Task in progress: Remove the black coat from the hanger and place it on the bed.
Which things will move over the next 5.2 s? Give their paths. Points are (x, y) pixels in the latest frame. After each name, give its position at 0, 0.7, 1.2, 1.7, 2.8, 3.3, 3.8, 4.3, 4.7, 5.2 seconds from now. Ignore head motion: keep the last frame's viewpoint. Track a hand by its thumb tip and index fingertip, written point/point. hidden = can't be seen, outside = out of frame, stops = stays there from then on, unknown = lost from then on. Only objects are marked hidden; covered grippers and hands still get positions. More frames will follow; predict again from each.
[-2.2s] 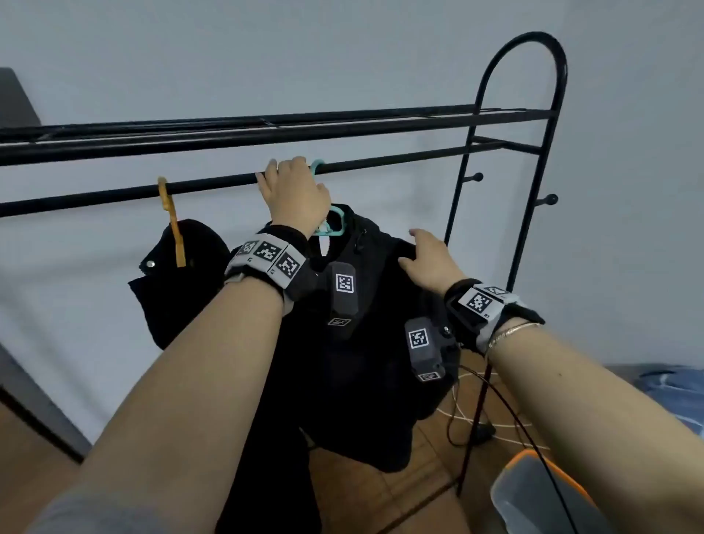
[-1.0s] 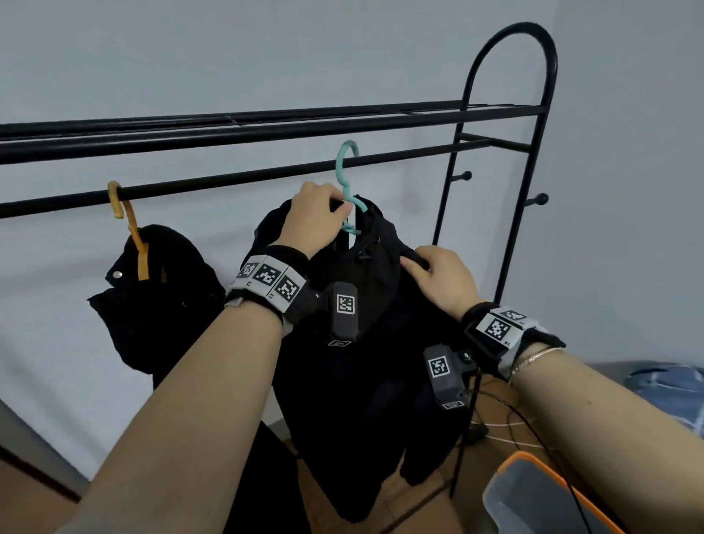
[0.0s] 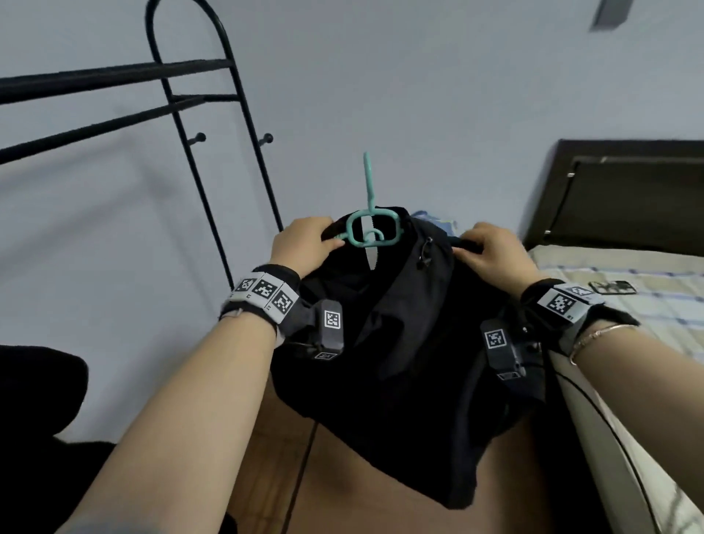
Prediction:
black hooded coat: (407, 358) (537, 424) (647, 402) (703, 431) outside outside (701, 414) (691, 409) (660, 378) (695, 348)
teal plastic hanger: (373, 230) (509, 304) (567, 284) (626, 310) outside outside outside outside outside outside
left hand: (343, 237)/(331, 238) (537, 326)/(519, 318) (659, 341)/(644, 326) outside/(641, 276) outside outside outside (692, 293)/(694, 287) (680, 292)/(683, 287) outside
right hand: (449, 249)/(462, 254) (563, 277)/(563, 292) (651, 296)/(631, 269) outside/(702, 281) outside outside outside outside outside outside

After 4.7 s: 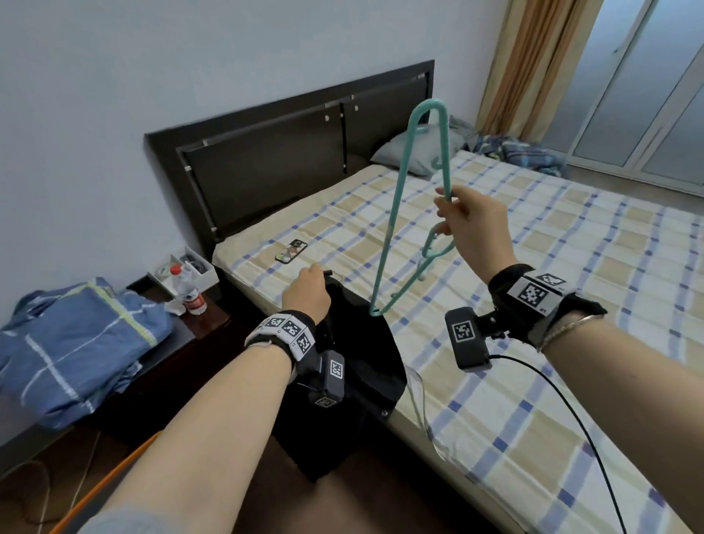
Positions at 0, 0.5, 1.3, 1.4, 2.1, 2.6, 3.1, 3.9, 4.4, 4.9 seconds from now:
black hooded coat: (352, 374) (350, 336) (355, 311) (356, 312) (360, 309) (446, 319) (595, 362) outside (636, 361) (583, 365)
teal plastic hanger: (418, 220) (431, 235) (384, 260) stops
left hand: (316, 286)/(316, 276) (320, 237)/(321, 226) (334, 211)/(346, 202) (334, 209)/(348, 200) (324, 189)/(349, 174) (409, 177)/(411, 170) (606, 210)/(597, 207) outside outside/(703, 196) (661, 259)/(651, 229)
right hand: (443, 199)/(438, 199) (447, 205)/(445, 200) (409, 222)/(407, 211) (409, 232)/(407, 222) (391, 265)/(398, 263) (583, 231)/(580, 223) outside outside outside outside

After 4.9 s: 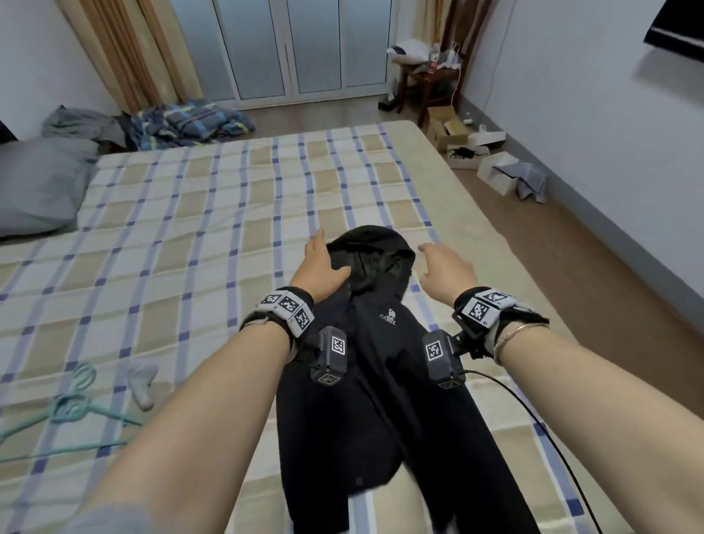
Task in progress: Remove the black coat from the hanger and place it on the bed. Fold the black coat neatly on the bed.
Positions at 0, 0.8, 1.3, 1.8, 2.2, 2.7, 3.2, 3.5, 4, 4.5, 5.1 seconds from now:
black hooded coat: (368, 380) (368, 375) (380, 347) (407, 354) (407, 354) (409, 351) (398, 346) (404, 354) (404, 354) (404, 354) (411, 349)
left hand: (350, 266)/(320, 229) (407, 377)/(371, 350) (466, 339)/(456, 326) (428, 369)/(417, 351) (320, 424)/(301, 409) (295, 470)/(290, 468) (119, 358)/(122, 365) (108, 364)/(93, 354) (287, 394)/(276, 388) (365, 460)/(354, 446) (428, 439)/(396, 406)
right hand: (430, 272)/(420, 248) (466, 420)/(471, 410) (536, 293)/(537, 284) (486, 349)/(483, 324) (395, 408)/(397, 375) (339, 450)/(339, 407) (297, 395)/(301, 358) (301, 387)/(305, 348) (420, 430)/(419, 391) (495, 481)/(479, 428) (519, 405)/(515, 398)

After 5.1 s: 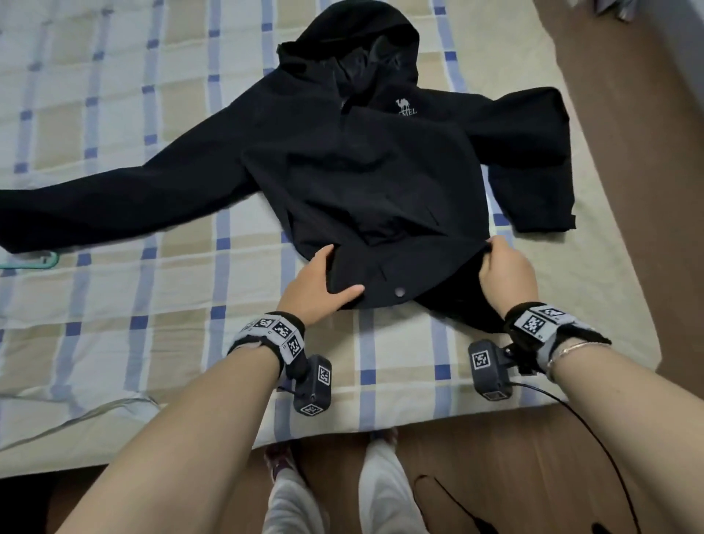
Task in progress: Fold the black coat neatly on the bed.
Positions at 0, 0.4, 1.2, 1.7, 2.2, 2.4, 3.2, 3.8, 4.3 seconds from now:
black hooded coat: (368, 182) (378, 185) (366, 184) (334, 228) (334, 262) (330, 254) (270, 230) (250, 212) (244, 208)
left hand: (360, 284)/(331, 246) (364, 317)/(348, 266) (244, 303)/(251, 288) (143, 374)/(155, 362) (170, 380)/(175, 350) (148, 347)/(153, 316) outside (26, 212)/(14, 210) (34, 223)/(35, 224)
right hand: (492, 255)/(490, 247) (545, 266)/(544, 259) (541, 306)/(530, 290) (548, 368)/(521, 324) (491, 381)/(493, 364) (441, 323)/(441, 299) (199, 241)/(204, 224) (188, 224)/(190, 192) (187, 209)/(188, 175)

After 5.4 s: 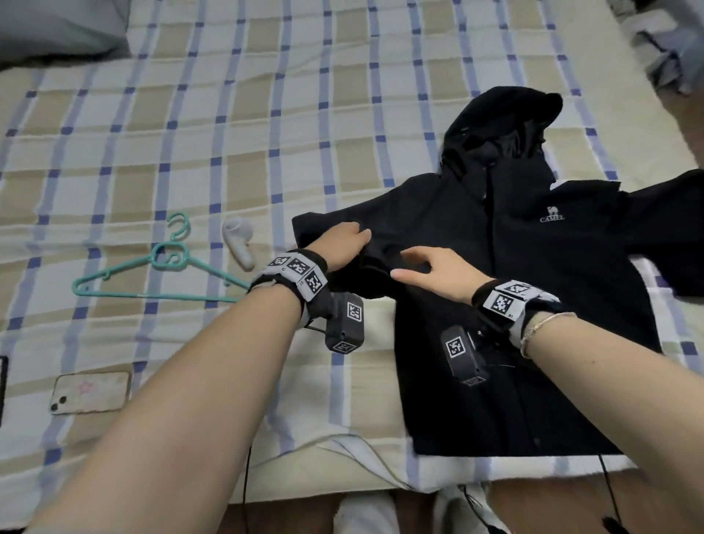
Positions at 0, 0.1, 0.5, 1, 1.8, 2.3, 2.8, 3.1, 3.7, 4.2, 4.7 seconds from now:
black hooded coat: (495, 281) (506, 281) (527, 292) (529, 285) (511, 287) (506, 287) (490, 294) (490, 294) (490, 294) (490, 280) (497, 286)
left hand: (368, 231)/(358, 246) (410, 225)/(404, 242) (553, 226)/(538, 229) (518, 263)/(503, 234) (417, 263)/(407, 265) (421, 247)/(420, 234) (445, 255)/(423, 231) (460, 248)/(442, 222) (552, 242)/(558, 219) (583, 199)/(567, 200) (638, 266)/(642, 250)
right hand: (391, 272)/(399, 254) (412, 281)/(417, 257) (600, 248)/(588, 237) (674, 229)/(692, 208) (508, 218)/(512, 200) (504, 222)/(504, 201) (540, 269)/(542, 247) (541, 253)/(550, 230) (642, 230)/(648, 202) (692, 264)/outside outside

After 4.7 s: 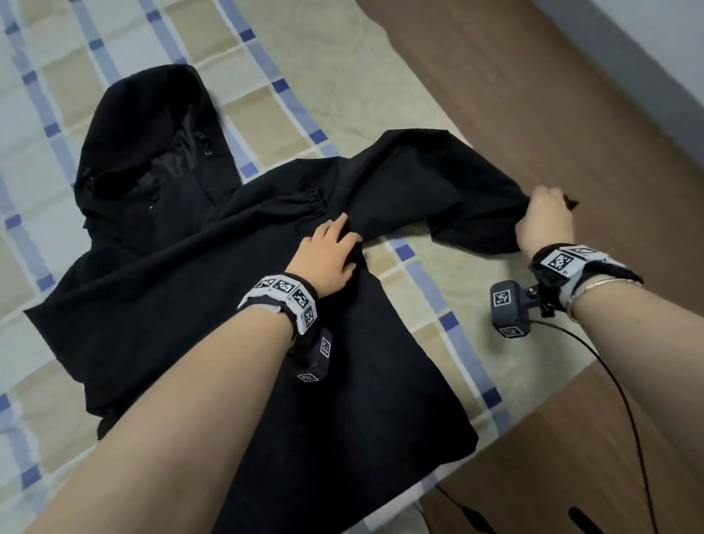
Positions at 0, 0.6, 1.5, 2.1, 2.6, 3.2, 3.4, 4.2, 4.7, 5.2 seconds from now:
black hooded coat: (259, 330) (263, 314) (261, 330) (264, 335) (251, 341) (274, 324) (270, 317) (269, 330) (273, 335) (283, 329)
left hand: (352, 265)/(356, 236) (448, 200)/(432, 217) (392, 314)/(396, 288) (408, 346)/(374, 300) (114, 294)/(113, 287) (162, 287)/(146, 275) (231, 242)/(224, 224) (317, 156)/(308, 159) (212, 242)/(196, 225) (172, 346)/(159, 343)
right hand: (538, 218)/(535, 205) (471, 220)/(466, 218) (446, 324)/(459, 294) (370, 299)/(385, 330) (276, 274)/(290, 283) (335, 264)/(334, 234) (348, 256)/(345, 243) (406, 269)/(408, 281) (340, 253)/(332, 219) (275, 230)/(280, 213)

